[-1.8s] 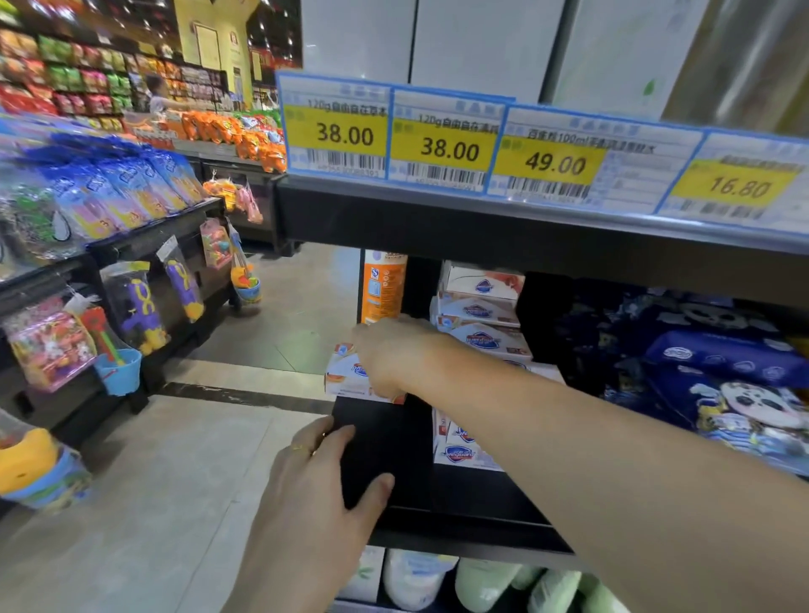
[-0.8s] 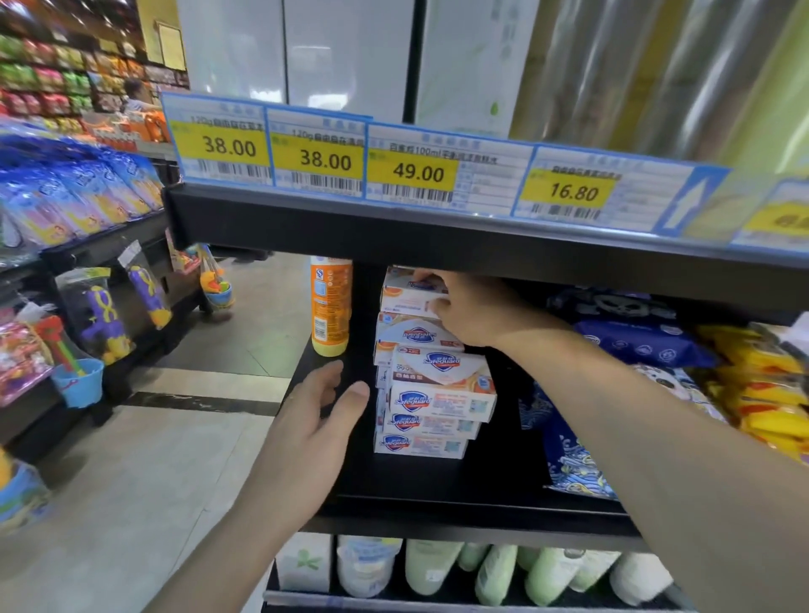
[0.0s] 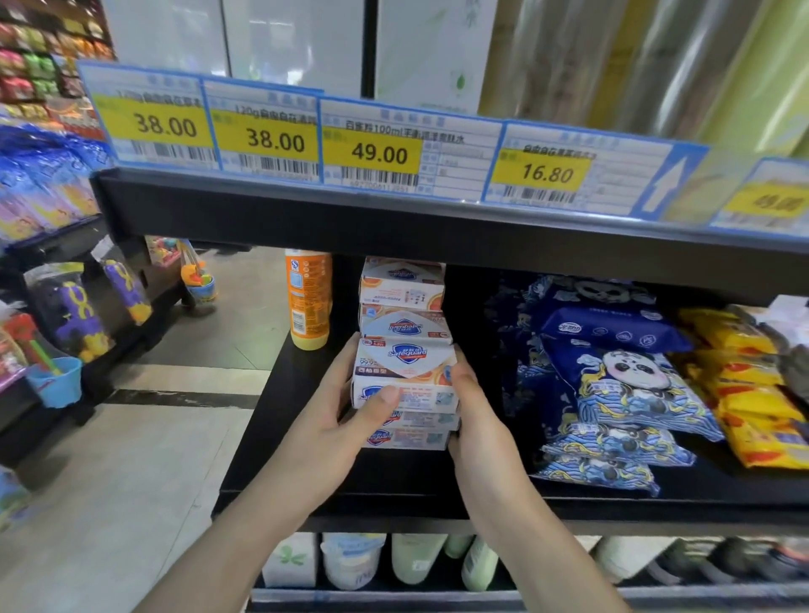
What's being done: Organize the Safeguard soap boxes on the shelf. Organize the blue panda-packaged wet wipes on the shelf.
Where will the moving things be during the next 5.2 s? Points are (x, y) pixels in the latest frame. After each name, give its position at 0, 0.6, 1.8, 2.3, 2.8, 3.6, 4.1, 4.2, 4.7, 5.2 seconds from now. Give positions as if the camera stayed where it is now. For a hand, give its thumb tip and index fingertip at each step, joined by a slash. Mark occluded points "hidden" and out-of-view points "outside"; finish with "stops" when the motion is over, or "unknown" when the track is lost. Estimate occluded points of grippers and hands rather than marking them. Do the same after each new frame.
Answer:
blue panda wet wipes pack: (609, 316) (609, 316) (609, 316) (607, 314) (647, 349) (648, 480) (675, 471) (671, 466) (697, 456) (698, 495)
left hand: (396, 395)/(377, 329) (394, 382)/(362, 326) (540, 534)/(519, 483) (514, 535)/(522, 479) (492, 487)/(530, 465) (656, 491)/(571, 443) (665, 514)/(597, 429) (665, 516)/(604, 427) (671, 517)/(606, 421) (635, 441)/(659, 498)
right hand: (444, 364)/(430, 336) (449, 365)/(433, 347) (721, 466)/(740, 423) (630, 343)/(627, 284) (682, 390)/(690, 321) (752, 560)/(773, 422) outside/(704, 423) (761, 453)/(694, 465) outside/(707, 434) (795, 560)/(747, 435)

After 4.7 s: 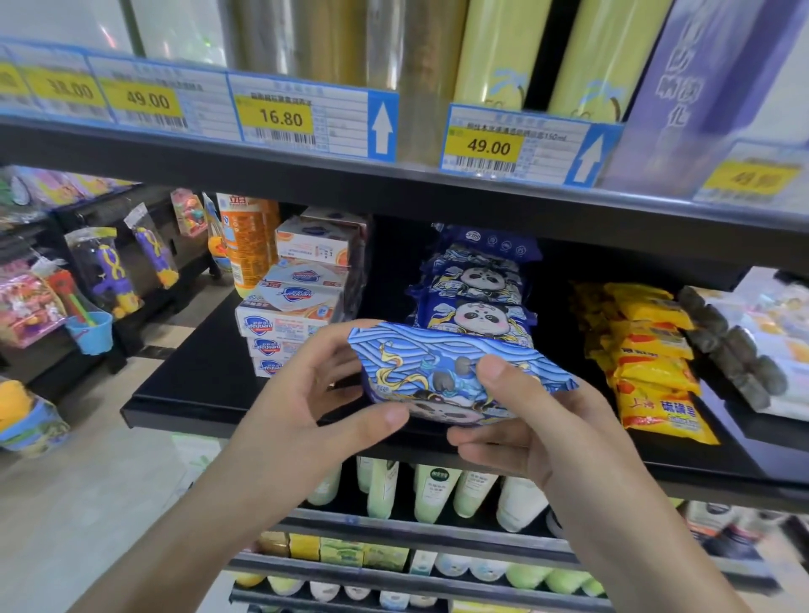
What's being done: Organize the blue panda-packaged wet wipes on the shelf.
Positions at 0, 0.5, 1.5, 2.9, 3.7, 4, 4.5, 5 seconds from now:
blue panda wet wipes pack: (453, 373) (427, 398) (413, 374) (379, 432) (110, 330) (161, 315) (210, 306) (212, 309)
left hand: (411, 416)/(393, 343) (357, 342)/(416, 405) (392, 403)/(389, 340) (377, 513)/(359, 370) (115, 364)/(116, 296) (166, 338)/(169, 286) (209, 315)/(201, 276) (159, 338)/(148, 303)
right hand: (480, 375)/(463, 356) (449, 436)/(466, 349) (517, 356)/(478, 354) (410, 489)/(422, 372) (280, 419)/(326, 369) (253, 419)/(326, 385) (265, 422)/(322, 376) (267, 422)/(324, 383)

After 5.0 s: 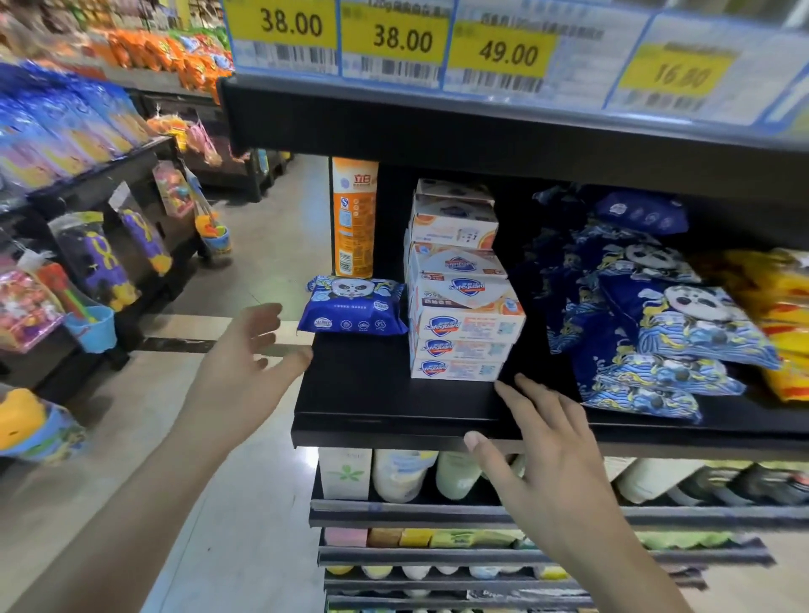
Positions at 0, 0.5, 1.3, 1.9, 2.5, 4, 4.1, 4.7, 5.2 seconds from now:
blue panda wet wipes pack: (693, 319) (693, 319) (698, 317) (710, 371) (746, 375) (728, 391) (732, 388) (719, 401) (706, 410)
left hand: (306, 345)/(280, 305) (558, 443)/(562, 407) (593, 458)/(574, 390) (754, 392)/(687, 360) (721, 427)/(710, 347) (737, 395)/(680, 365) (729, 400)/(692, 358) (684, 444)/(691, 359) outside/(711, 424)
right hand: (478, 432)/(496, 381) (687, 438)/(665, 422) (733, 353)/(746, 302) (751, 419)/(797, 358) outside/(761, 354) (806, 486)/outside outside outside/(702, 360) (750, 464)/(704, 353)

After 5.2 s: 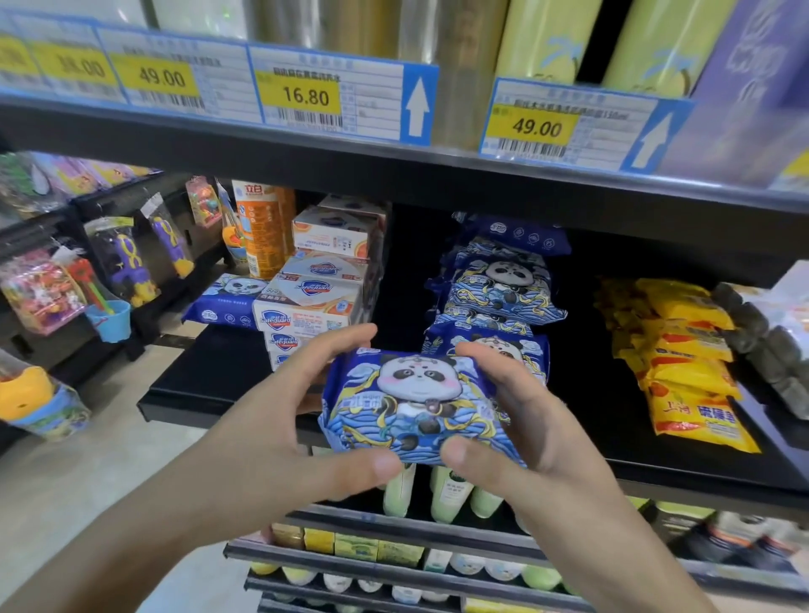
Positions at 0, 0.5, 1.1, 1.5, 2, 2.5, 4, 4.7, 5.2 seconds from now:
blue panda wet wipes pack: (417, 404) (297, 420) (143, 277) (231, 267) (228, 267) (235, 271) stops
blue panda wet wipes pack: (496, 351) (496, 351) (496, 351) (496, 351) (496, 351) (496, 351) (475, 391) (448, 395) (444, 420)
left hand: (350, 592)/(407, 416) (252, 516)/(259, 429) (128, 310)/(146, 250) (222, 283)/(228, 241) (210, 282)/(220, 233) (154, 307)/(170, 291) (484, 394)/(472, 376) (427, 433)/(423, 361) (411, 463)/(422, 372)
right hand: (442, 460)/(455, 356) (340, 497)/(373, 348) (285, 425)/(350, 366) (268, 440)/(347, 383) (293, 457)/(362, 411) (313, 425)/(321, 387) (504, 433)/(507, 379) (539, 393)/(471, 379) (479, 431)/(461, 403)

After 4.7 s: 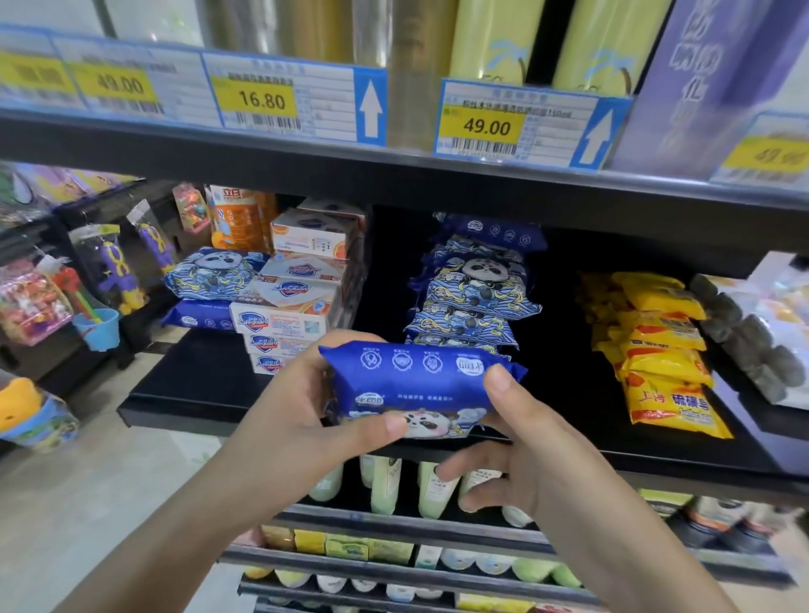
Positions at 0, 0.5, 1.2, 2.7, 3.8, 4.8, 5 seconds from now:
blue panda wet wipes pack: (417, 389) (415, 414) (406, 425) (402, 416) (298, 454) (204, 245) (214, 244)
left hand: (398, 427)/(394, 357) (385, 457)/(392, 367) (404, 421)/(410, 420) (347, 396)/(362, 363) (283, 528)/(258, 381) (182, 264)/(189, 223) (198, 259)/(200, 220)
right hand: (493, 382)/(440, 373) (445, 422)/(431, 397) (418, 483)/(456, 360) (426, 470)/(435, 371) (329, 524)/(318, 395) (307, 468)/(364, 423) (299, 459)/(357, 414)

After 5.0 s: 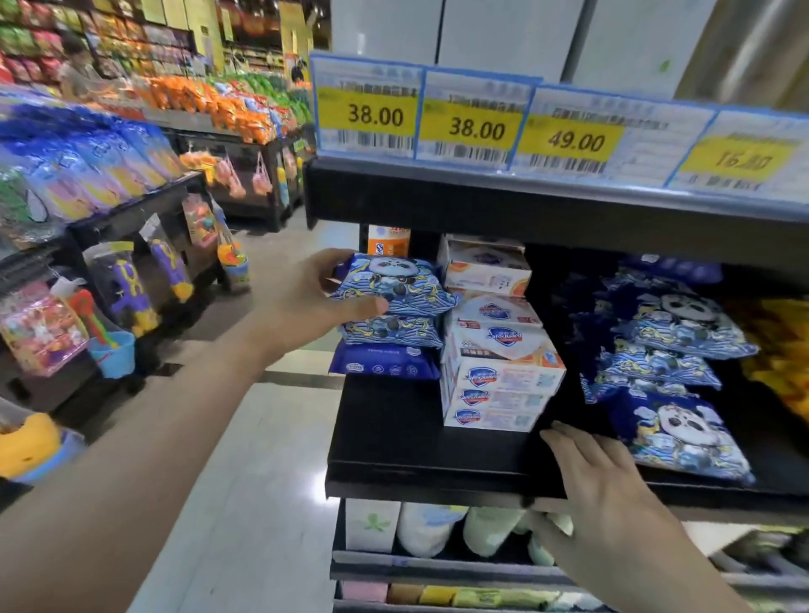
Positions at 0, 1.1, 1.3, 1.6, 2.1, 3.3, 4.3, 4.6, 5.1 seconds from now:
blue panda wet wipes pack: (683, 436) (683, 436) (683, 436) (683, 436) (680, 435) (778, 450) (754, 455) (763, 469) (764, 465)
left hand: (386, 304)/(364, 256) (379, 374)/(350, 335) (532, 435)/(514, 409) (644, 491)/(648, 457) (666, 490)/(643, 470) (776, 482)/(711, 420) (639, 435)/(645, 430) (767, 464)/(711, 459) (729, 480)/(711, 439)
right hand: (533, 526)/(553, 465) (549, 510)/(545, 444) (668, 488)/(665, 451) (733, 489)/(720, 411) (696, 477)/(701, 395) outside outside/(782, 413) (800, 517)/(793, 411) outside

